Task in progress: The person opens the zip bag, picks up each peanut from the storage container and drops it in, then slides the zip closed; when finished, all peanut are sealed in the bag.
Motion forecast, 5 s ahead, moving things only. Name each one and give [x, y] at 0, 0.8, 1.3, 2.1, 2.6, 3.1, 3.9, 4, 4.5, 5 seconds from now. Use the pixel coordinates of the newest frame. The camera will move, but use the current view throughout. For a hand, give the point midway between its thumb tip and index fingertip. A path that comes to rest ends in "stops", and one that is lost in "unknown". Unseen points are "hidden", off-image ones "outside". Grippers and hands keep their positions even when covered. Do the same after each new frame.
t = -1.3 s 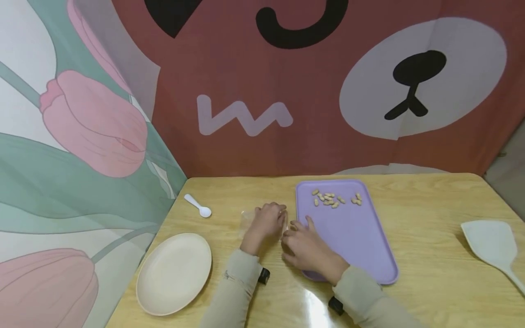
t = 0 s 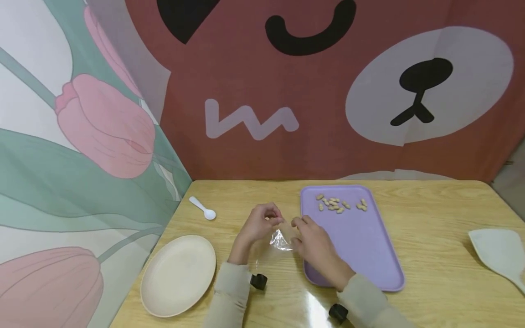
clear plastic zip bag: [276, 241] [293, 229] [294, 225] [297, 225] [298, 217] [296, 221] [297, 216] [297, 216] stops
left hand: [285, 220] [298, 210] [300, 211] [300, 216] [286, 218] [303, 212] [305, 211] [305, 211] [301, 209] [301, 210]
right hand: [295, 235] [302, 220] [298, 208] [302, 211] [316, 212] [310, 210] [314, 209] [314, 209] [330, 203] [343, 213]

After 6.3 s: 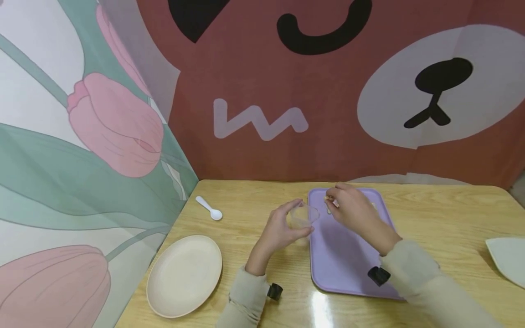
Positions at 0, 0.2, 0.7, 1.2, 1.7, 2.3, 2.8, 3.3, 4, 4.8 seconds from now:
peanut in shell: [327, 199] [311, 204] [304, 208] hidden hidden hidden hidden hidden hidden hidden
peanut in shell: [369, 210] [369, 210] [369, 210] [369, 210] [369, 211] [368, 212] [368, 212] [345, 200] [306, 205] hidden
right hand: [329, 202] [314, 207] [305, 209] [305, 211] [327, 203] [371, 213] [371, 213] [347, 202] [309, 208] [305, 211]

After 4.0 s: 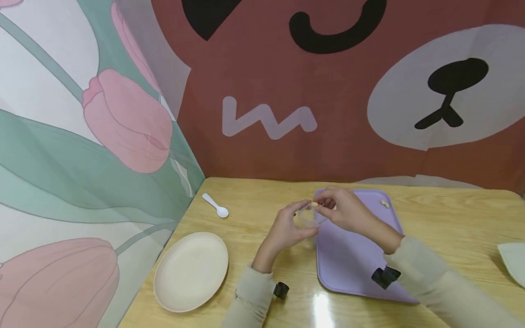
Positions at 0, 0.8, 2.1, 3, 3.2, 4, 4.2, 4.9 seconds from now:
peanut in shell: hidden hidden [344, 211] [345, 211] [345, 212] [316, 198] [310, 205] hidden
right hand: [317, 207] [313, 210] [348, 213] [349, 213] [349, 213] [320, 202] [314, 208] [311, 213]

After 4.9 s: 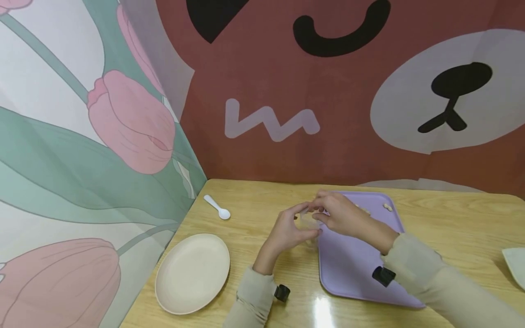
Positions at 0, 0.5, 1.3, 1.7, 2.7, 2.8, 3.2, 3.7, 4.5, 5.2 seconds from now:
peanut in shell: hidden hidden [365, 210] [364, 209] [342, 193] [334, 193] [313, 204] hidden hidden hidden
right hand: [313, 215] [314, 215] [365, 202] [367, 212] [346, 197] [337, 197] [318, 208] [314, 212] [330, 198] [342, 213]

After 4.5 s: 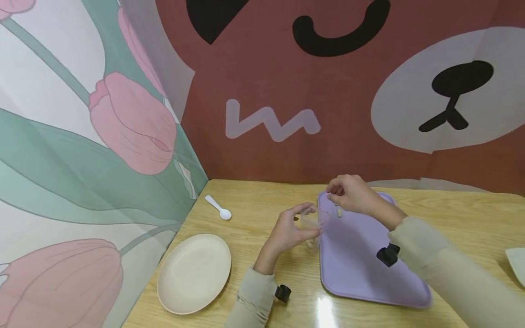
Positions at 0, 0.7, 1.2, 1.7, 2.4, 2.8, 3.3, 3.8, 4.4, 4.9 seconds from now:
peanut in shell: [340, 213] [336, 214] [337, 214] [334, 199] [313, 210] hidden hidden hidden hidden hidden
right hand: [331, 198] [343, 213] [344, 214] [335, 198] [315, 211] [312, 212] [319, 205] [362, 197] [393, 209] [386, 209]

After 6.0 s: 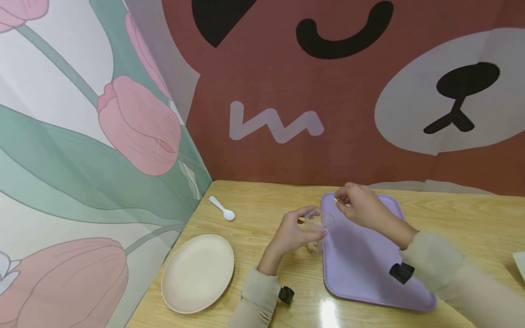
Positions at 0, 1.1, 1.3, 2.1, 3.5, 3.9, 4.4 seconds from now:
peanut in shell: [358, 208] [358, 208] [358, 208] [358, 208] [355, 207] [334, 196] [319, 212]
right hand: [339, 203] [318, 215] [321, 212] [356, 202] [355, 205] [337, 200] [321, 215]

